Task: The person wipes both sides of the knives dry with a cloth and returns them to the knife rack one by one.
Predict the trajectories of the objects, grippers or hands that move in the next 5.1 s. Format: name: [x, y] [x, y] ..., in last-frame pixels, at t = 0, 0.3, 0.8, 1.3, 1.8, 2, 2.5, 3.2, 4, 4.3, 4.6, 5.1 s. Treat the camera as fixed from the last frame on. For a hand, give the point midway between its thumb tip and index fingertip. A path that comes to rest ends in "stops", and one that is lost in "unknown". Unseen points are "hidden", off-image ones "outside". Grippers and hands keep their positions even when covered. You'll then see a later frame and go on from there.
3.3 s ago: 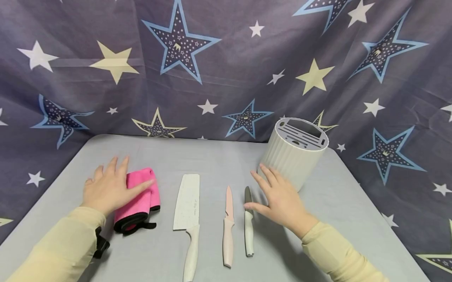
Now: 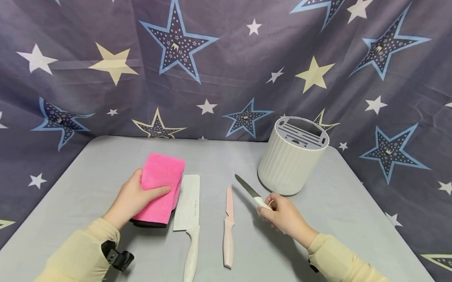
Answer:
pink cloth with black trim: [158, 190] [166, 187] [177, 179] [194, 174] [206, 185] [209, 190] [209, 197] [208, 201] [195, 195] [193, 193] [196, 194] [200, 197]
small white knife: [259, 201] [254, 204] [240, 210] [231, 209] [227, 212] [226, 213] [231, 213] [234, 211] stops
left hand: [157, 180] [163, 177] [172, 174] [184, 173] [195, 180] [200, 181] [200, 190] [200, 198] [191, 190] [189, 187] [191, 188] [196, 191]
right hand: [256, 208] [250, 211] [240, 216] [231, 215] [226, 218] [226, 219] [229, 216] [230, 215] [234, 216] stops

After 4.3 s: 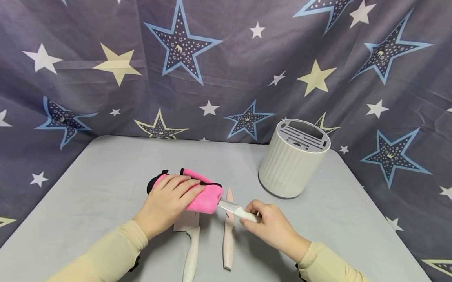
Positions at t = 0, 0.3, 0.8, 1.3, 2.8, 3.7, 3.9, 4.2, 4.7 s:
pink cloth with black trim: [195, 193] [197, 194] [201, 197] [207, 201] [188, 196] [198, 200] [207, 203] [209, 204] [200, 201]
left hand: [191, 188] [193, 188] [197, 191] [202, 197] [185, 191] [197, 203] [204, 202] [207, 202] [198, 206]

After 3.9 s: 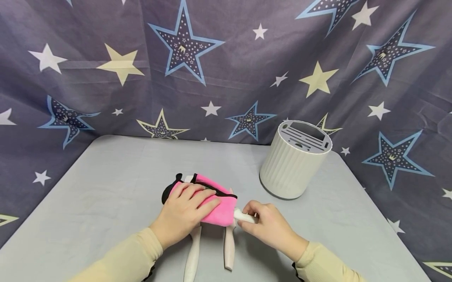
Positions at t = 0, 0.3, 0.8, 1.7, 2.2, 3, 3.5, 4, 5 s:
pink cloth with black trim: [208, 203] [211, 204] [202, 201] [194, 191] [191, 193] [200, 201] [206, 207] [208, 212] [209, 217]
small white knife: [237, 214] [239, 215] [239, 212] [244, 207] [246, 200] [241, 199] [238, 199] [234, 197] [230, 198]
left hand: [206, 202] [209, 202] [200, 205] [183, 191] [187, 185] [194, 184] [201, 190] [204, 192] [208, 197]
right hand: [236, 220] [236, 219] [239, 219] [244, 217] [245, 210] [239, 209] [236, 209] [232, 206] [228, 206]

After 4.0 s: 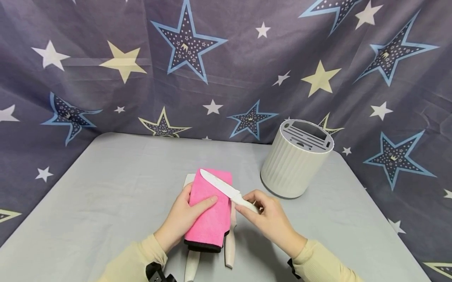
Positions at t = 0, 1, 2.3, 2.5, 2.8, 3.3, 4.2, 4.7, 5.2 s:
pink cloth with black trim: [210, 210] [210, 215] [195, 201] [197, 202] [201, 206] [207, 212] [211, 217] [202, 209] [195, 203]
small white knife: [235, 196] [231, 196] [241, 202] [240, 201] [241, 200] [236, 197] [234, 198] [239, 200] [242, 204]
left hand: [206, 191] [209, 195] [189, 182] [191, 184] [196, 187] [203, 193] [208, 194] [198, 191] [190, 184]
right hand: [233, 205] [229, 205] [239, 211] [239, 210] [239, 209] [235, 206] [233, 205] [237, 207] [239, 212]

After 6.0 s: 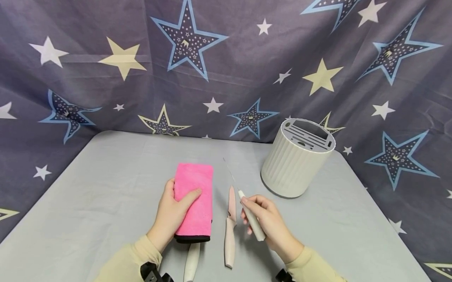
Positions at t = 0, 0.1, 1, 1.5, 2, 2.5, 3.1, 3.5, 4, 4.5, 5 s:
pink cloth with black trim: [194, 202] [194, 202] [206, 205] [207, 206] [209, 208] [214, 213] [216, 219] [215, 218] [212, 212] [206, 204] [211, 210]
small white knife: [242, 197] [241, 194] [228, 185] [226, 185] [224, 184] [230, 178] [233, 171] [233, 172] [228, 177] [223, 183] [227, 178]
left hand: [187, 183] [187, 183] [199, 185] [202, 186] [204, 187] [209, 193] [214, 198] [211, 195] [206, 189] [199, 182] [205, 188]
right hand: [236, 202] [235, 200] [223, 192] [218, 192] [218, 190] [224, 185] [229, 178] [228, 179] [223, 185] [217, 191] [221, 187]

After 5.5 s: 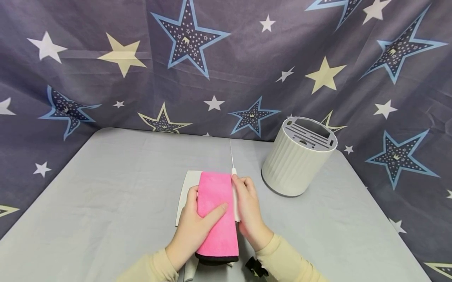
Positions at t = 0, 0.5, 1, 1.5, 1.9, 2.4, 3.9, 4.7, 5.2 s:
pink cloth with black trim: [217, 217] [220, 224] [220, 224] [218, 220] [217, 219] [213, 210] [209, 199] [215, 206] [221, 215]
small white knife: [234, 172] [240, 168] [245, 167] [244, 167] [243, 169] [242, 172] [226, 181] [233, 176] [239, 171]
left hand: [213, 194] [222, 202] [221, 200] [217, 199] [215, 197] [209, 190] [205, 179] [213, 186] [220, 195]
right hand: [228, 181] [234, 175] [236, 174] [236, 171] [235, 171] [235, 175] [217, 183] [223, 178] [230, 173]

